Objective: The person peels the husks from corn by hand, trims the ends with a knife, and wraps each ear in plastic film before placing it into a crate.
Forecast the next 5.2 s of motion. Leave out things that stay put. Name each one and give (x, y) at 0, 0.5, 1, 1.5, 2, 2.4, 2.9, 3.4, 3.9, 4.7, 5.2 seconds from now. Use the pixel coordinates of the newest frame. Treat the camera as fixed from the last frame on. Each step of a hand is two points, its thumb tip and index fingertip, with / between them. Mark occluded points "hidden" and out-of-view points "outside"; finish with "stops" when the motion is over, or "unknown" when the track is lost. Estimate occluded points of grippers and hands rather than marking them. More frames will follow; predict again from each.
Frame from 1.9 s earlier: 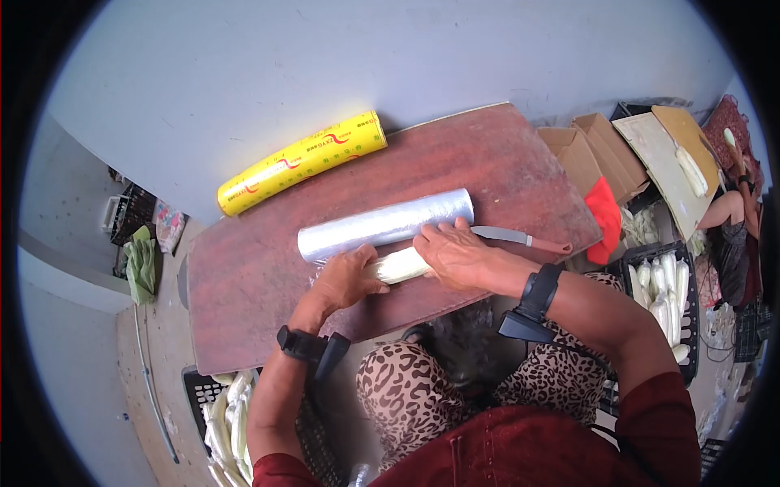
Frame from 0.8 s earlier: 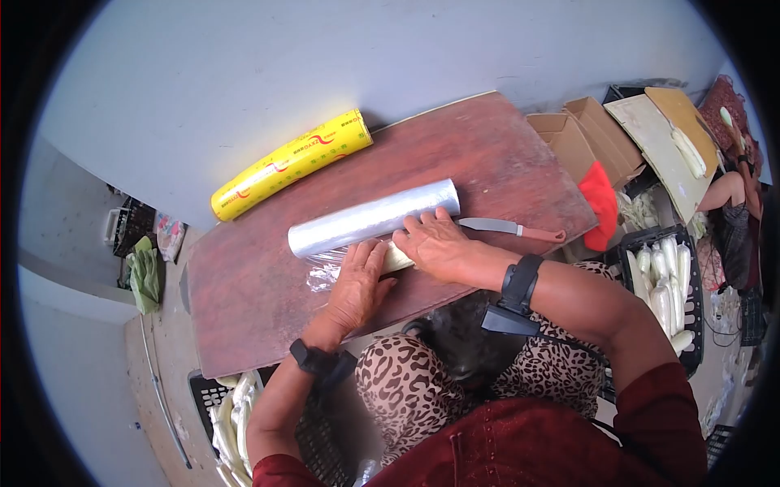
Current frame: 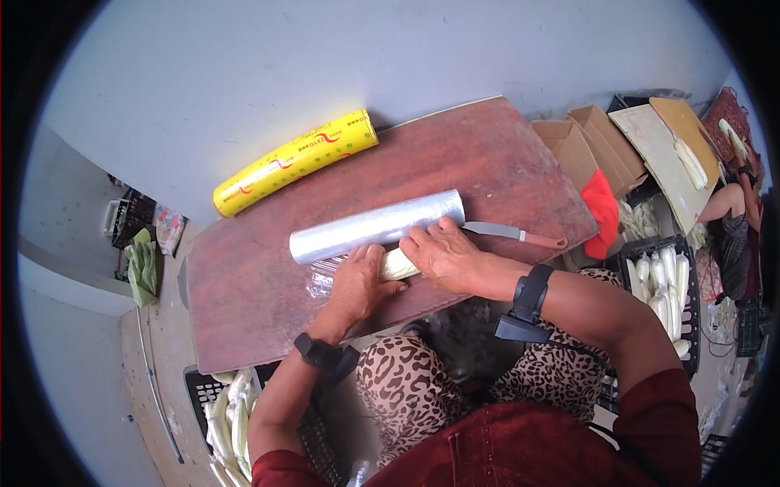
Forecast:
clear plastic film roll: (377, 226) (377, 226) (377, 226) (375, 220) (372, 197) (371, 205) stops
left hand: (399, 287)/(380, 259) (325, 305)/(311, 285) (396, 290)/(395, 249) (403, 276)/(394, 237) (410, 272)/(395, 233) (408, 271)/(393, 234) (408, 271)/(394, 234) (410, 272)/(393, 234) (407, 270)/(393, 237) (384, 282)/(365, 254) (328, 298)/(312, 280)
right hand: (424, 259)/(415, 250) (426, 259)/(416, 251) (424, 256)/(417, 249) (431, 224)/(422, 219) (424, 176)/(413, 167) (438, 200)/(450, 199) (461, 232)/(458, 228) (462, 246)/(460, 244) (472, 227)/(472, 222) (424, 266)/(413, 241) (421, 272)/(412, 245)

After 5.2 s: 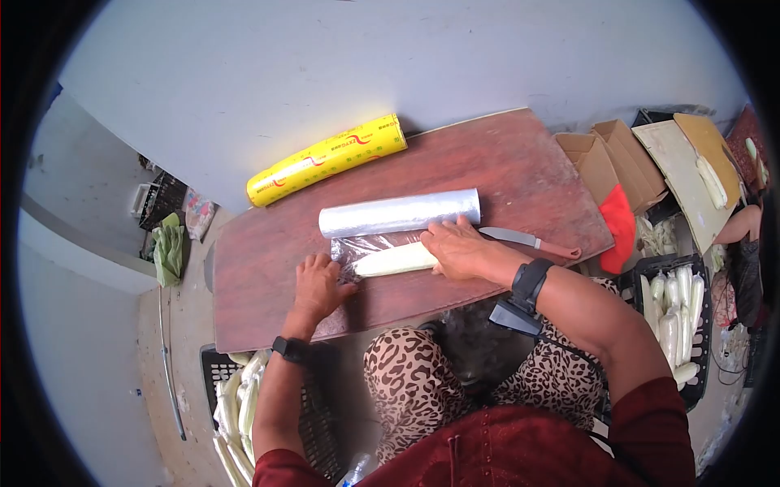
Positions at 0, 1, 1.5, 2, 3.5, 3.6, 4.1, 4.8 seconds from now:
peeled ear of corn: (403, 258) (402, 257) (394, 260) (391, 263) (386, 265) (387, 265) (398, 261) (400, 262)
knife with reddish handle: (531, 241) (531, 241) (529, 236) (452, 225) (357, 243) (357, 243) (396, 236) (559, 214)
left hand: (348, 288)/(335, 271) (412, 281)/(399, 245) (412, 281)/(397, 247) (395, 282)/(389, 251) (366, 284)/(359, 258) (366, 284)/(360, 259) (366, 284)/(361, 261) (365, 290)/(353, 257)
right hand: (437, 270)/(431, 245) (516, 236)/(530, 224) (538, 240)/(541, 237) (470, 229)/(469, 224) (377, 241)/(377, 240) (377, 242)/(377, 240) (418, 231)/(415, 231) (569, 214)/(566, 213)

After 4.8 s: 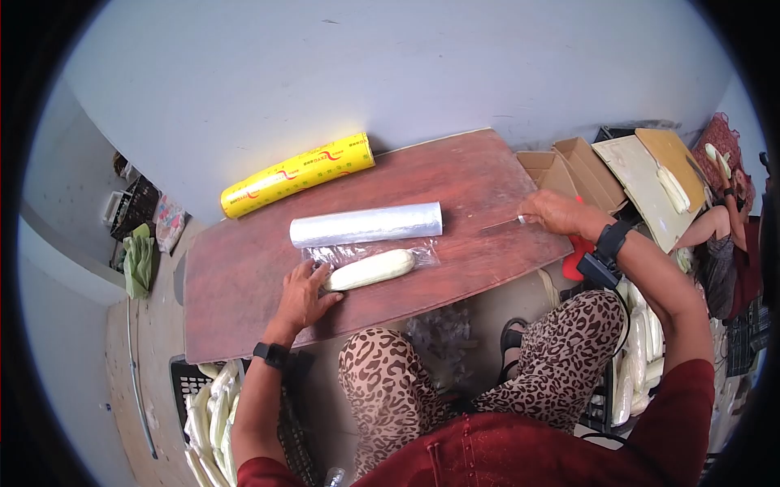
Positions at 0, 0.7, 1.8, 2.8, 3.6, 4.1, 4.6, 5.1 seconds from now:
peeled ear of corn: (369, 270) (369, 264) (372, 281) (371, 290) (343, 329) (323, 272) (387, 256) (394, 278)
knife with reddish handle: (519, 219) (504, 232) stops
left hand: (335, 297)/(325, 264) (377, 283)/(370, 250) (379, 303)/(378, 262) (386, 313)/(368, 274) (354, 336)/(346, 329) (317, 281)/(329, 274) (399, 279)/(392, 255) (405, 296)/(399, 280)
right hand: (529, 220)/(527, 220) (460, 232)/(448, 205) (388, 243)/(374, 210) (387, 241)/(370, 211) (384, 242)/(369, 210) (412, 245)/(394, 200) (478, 185)/(439, 199) (464, 202)/(456, 211)

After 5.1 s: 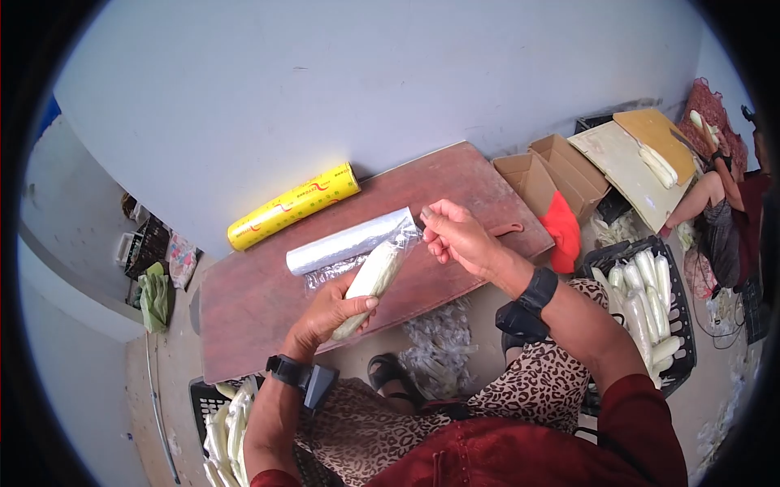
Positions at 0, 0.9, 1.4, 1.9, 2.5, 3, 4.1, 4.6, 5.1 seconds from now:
peeled ear of corn: (369, 286) (367, 292) (369, 297) (374, 298) (370, 292) (386, 295) stops
left hand: (377, 300)/(377, 288) (367, 301)/(374, 298) (376, 311)/(376, 304) (380, 316)/(380, 298) (379, 309)/(373, 292) (391, 322)/(373, 289) (385, 314)/(377, 294) stops
right hand: (422, 214)/(420, 222) (413, 233)/(414, 236) (415, 229)/(411, 249) (416, 252)/(420, 254) (421, 224)/(425, 246) (415, 255)/(421, 263) (419, 250)/(417, 233) (411, 250)/(418, 239) (424, 234)/(425, 222)

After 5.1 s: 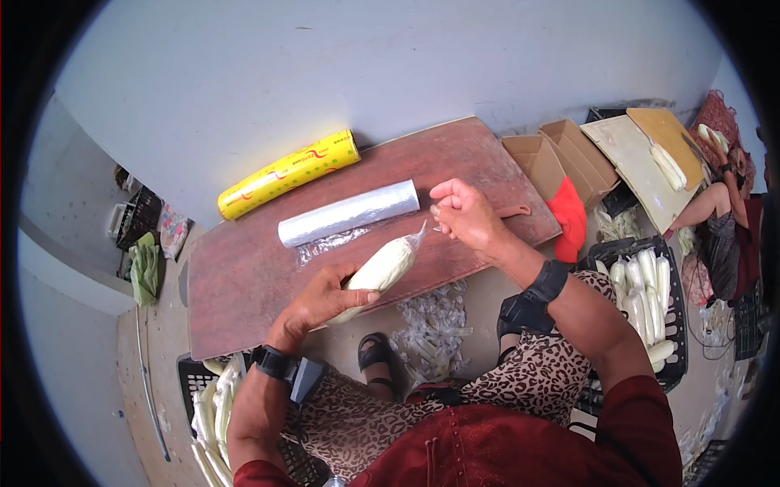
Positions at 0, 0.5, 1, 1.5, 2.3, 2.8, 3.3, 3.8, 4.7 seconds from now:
left hand: (379, 301)/(376, 278) (384, 302)/(368, 273) (373, 282)/(380, 273) (394, 308)/(386, 269) (388, 290)/(382, 256) (390, 291)/(381, 252) (375, 283)/(389, 265) (392, 302)/(386, 255) (390, 284)/(395, 257)
right hand: (429, 211)/(430, 197) (414, 241)/(418, 244) (416, 238)/(419, 242) (416, 236)/(416, 238) (415, 243)/(410, 238) (419, 232)/(413, 229) (414, 235)/(407, 231) (409, 236)/(416, 243) (414, 237)/(417, 233)

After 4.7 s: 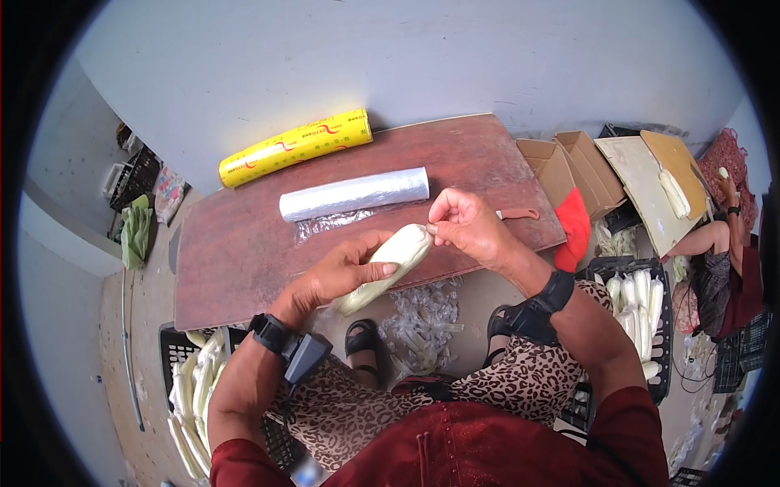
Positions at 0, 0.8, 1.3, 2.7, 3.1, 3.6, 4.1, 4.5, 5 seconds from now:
peeled ear of corn: (389, 265) (393, 274) (391, 280) (371, 247) (381, 256) (409, 286) (416, 271) (401, 254) (381, 252)
left hand: (399, 271)/(404, 243) (403, 277)/(409, 247) (408, 262)/(419, 245) (338, 191)/(369, 203) (337, 211)/(359, 207) (400, 317)/(392, 259) (392, 296)/(386, 254) (391, 291)/(378, 252) (389, 287)/(382, 256)
right hand: (428, 225)/(430, 221) (432, 232)/(425, 230) (433, 230)/(424, 224) (373, 286)/(386, 248) (386, 286)/(406, 268) (410, 301)/(412, 284) (425, 248)/(422, 261) (455, 218)/(459, 219) (499, 171)/(496, 153)

